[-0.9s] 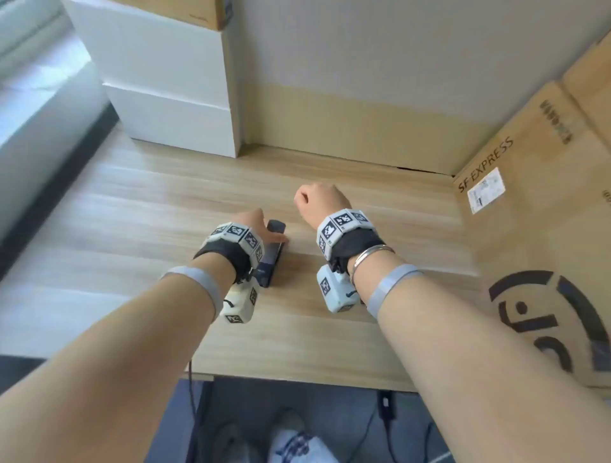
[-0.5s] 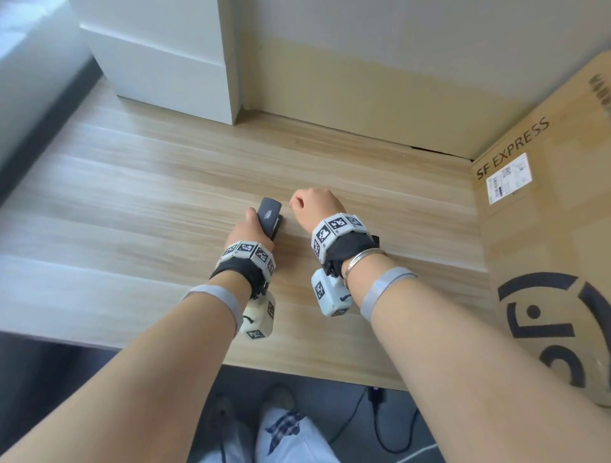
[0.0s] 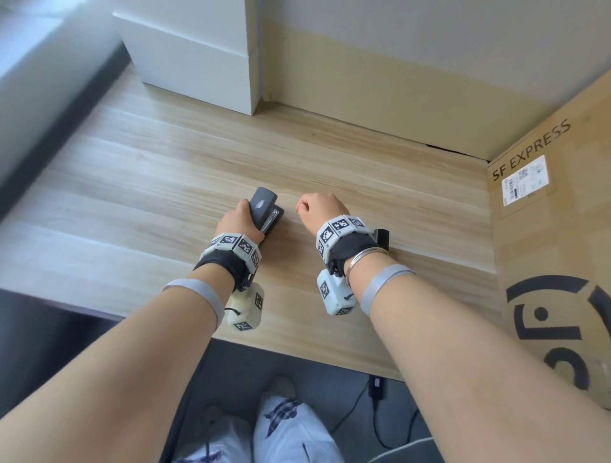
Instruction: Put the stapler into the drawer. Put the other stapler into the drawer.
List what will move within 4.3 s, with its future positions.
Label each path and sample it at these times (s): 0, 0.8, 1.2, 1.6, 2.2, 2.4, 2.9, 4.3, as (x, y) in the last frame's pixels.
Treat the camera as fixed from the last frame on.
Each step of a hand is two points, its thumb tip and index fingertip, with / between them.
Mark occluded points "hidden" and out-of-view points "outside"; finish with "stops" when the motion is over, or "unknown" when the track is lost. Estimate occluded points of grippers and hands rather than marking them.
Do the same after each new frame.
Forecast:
gray stapler: (263, 213) outside (32, 378) (84, 364) (101, 360) (95, 355) hidden hidden
slim black stapler: (382, 240) (382, 240) (382, 240) (382, 240) (382, 240) (382, 240) (382, 240) (368, 245)
left hand: (258, 231)/(249, 216) outside (30, 403)/(7, 396) (81, 385)/(65, 376) (98, 380)/(85, 364) (96, 366)/(80, 354) (93, 338)/(98, 329) (225, 257)/(224, 251)
right hand: (308, 204)/(300, 214) (107, 295)/(107, 291) (130, 290)/(127, 272) (129, 288)/(122, 262) (126, 290)/(123, 263) (126, 290)/(123, 263) (147, 280)/(146, 262) (356, 266)/(378, 249)

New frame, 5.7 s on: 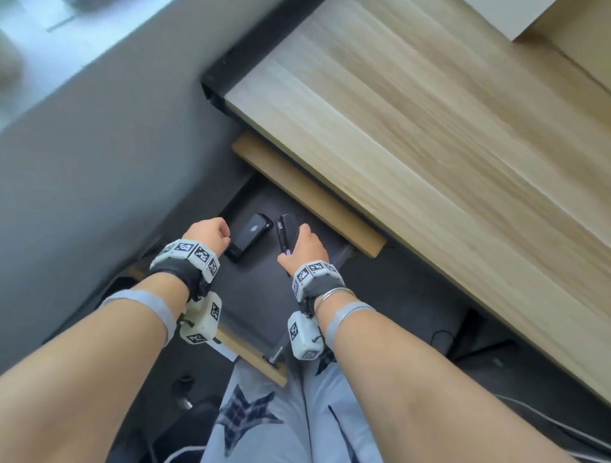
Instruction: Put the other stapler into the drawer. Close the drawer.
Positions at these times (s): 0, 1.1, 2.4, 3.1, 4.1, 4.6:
slim black stapler: (285, 236) (289, 254) (291, 263) (291, 263) hidden hidden
gray drawer with wooden front: (250, 272) (250, 272) (246, 269) (263, 250) (289, 218) (299, 220)
left hand: (222, 238)/(226, 236) (230, 238)/(234, 234) (197, 337)/(183, 332) (220, 300)/(216, 295) (285, 229)/(266, 216) (299, 213)/(280, 207)
right hand: (284, 255)/(298, 240) (278, 259)/(295, 261) (385, 184)/(381, 177) (387, 183)/(385, 178) (397, 189)/(394, 182) (396, 188)/(390, 186)

